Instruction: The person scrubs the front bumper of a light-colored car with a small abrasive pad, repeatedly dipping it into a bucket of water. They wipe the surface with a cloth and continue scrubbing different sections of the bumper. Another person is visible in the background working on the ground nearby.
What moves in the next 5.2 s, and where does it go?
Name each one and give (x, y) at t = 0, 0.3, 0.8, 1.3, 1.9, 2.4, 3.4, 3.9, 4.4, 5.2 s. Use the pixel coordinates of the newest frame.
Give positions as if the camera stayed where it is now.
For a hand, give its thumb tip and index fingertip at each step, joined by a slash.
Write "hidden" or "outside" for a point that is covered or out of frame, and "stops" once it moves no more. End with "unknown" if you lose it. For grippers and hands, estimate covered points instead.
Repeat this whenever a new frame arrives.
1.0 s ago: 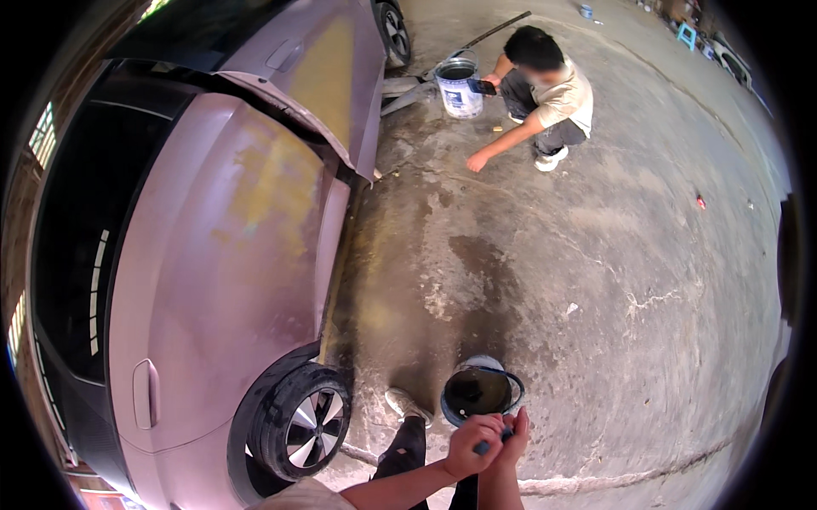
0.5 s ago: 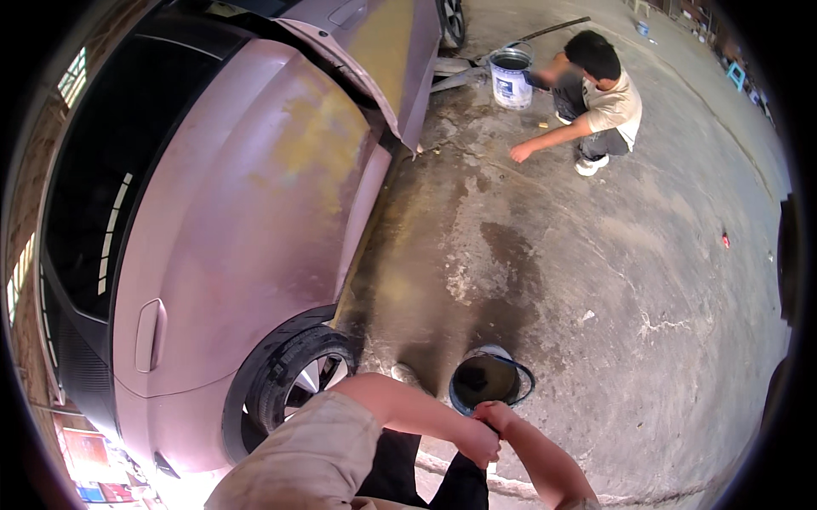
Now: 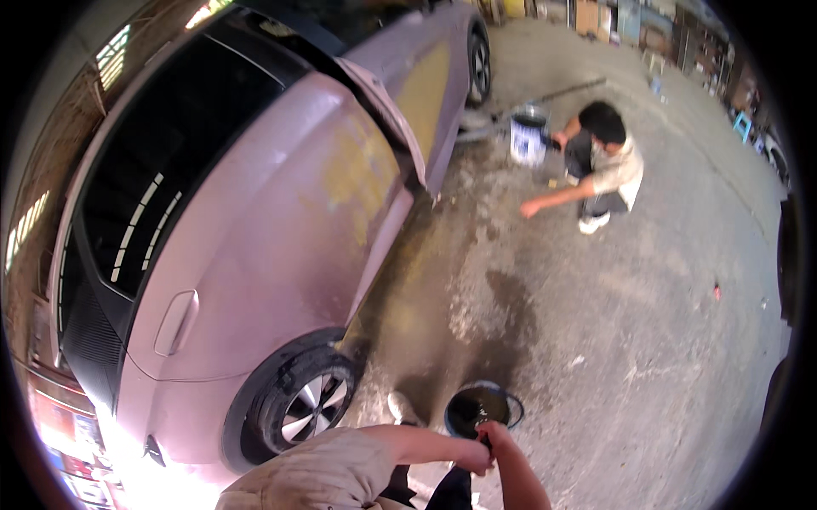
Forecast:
blue-gray cloth: (485, 442) (538, 432) (556, 424) (593, 445) (591, 420) (596, 449) (346, 308) (257, 216) (358, 114) (362, 180)
left hand: (481, 471)/(483, 468) (527, 460)/(535, 440) (527, 412)/(520, 390) (575, 461)/(586, 424) (521, 370)/(516, 366) (571, 434)/(590, 384) (228, 342)/(216, 328) (189, 275)/(181, 260) (184, 291)/(172, 281) (199, 260)/(188, 243)
right hand: (482, 425)/(482, 431) (554, 410)/(540, 414) (579, 450)/(606, 411) (596, 453)/(618, 430) (663, 433)/(648, 433) (617, 442)/(630, 420) (325, 270)/(325, 248) (263, 208)/(252, 189) (339, 113)/(344, 99) (355, 181)/(360, 176)

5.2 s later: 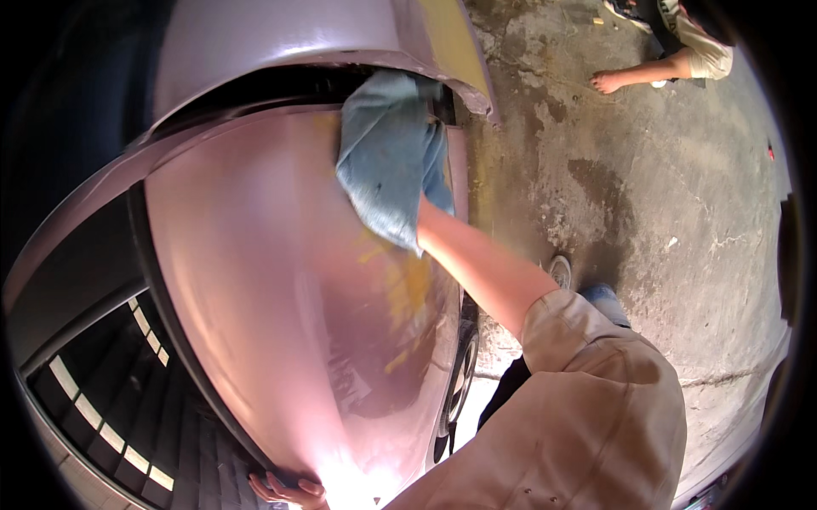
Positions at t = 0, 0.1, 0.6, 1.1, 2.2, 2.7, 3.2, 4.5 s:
blue-gray cloth: (389, 156) (418, 147) (329, 152) (454, 137) (459, 292) (426, 224) (390, 218) (446, 386)
left hand: (300, 483)/(264, 474) (298, 480)/(262, 472) (286, 475)/(254, 460) (282, 456)/(246, 441) (279, 466)/(232, 453) (280, 498)/(232, 486) (286, 499)/(233, 490) (268, 505)/(219, 490)
right hand: (378, 165)/(379, 148) (406, 144)/(409, 129) (336, 180)/(317, 172) (444, 134)/(445, 128) (435, 284)/(434, 284) (409, 244)/(407, 232) (346, 241)/(347, 240) (391, 367)/(392, 348)

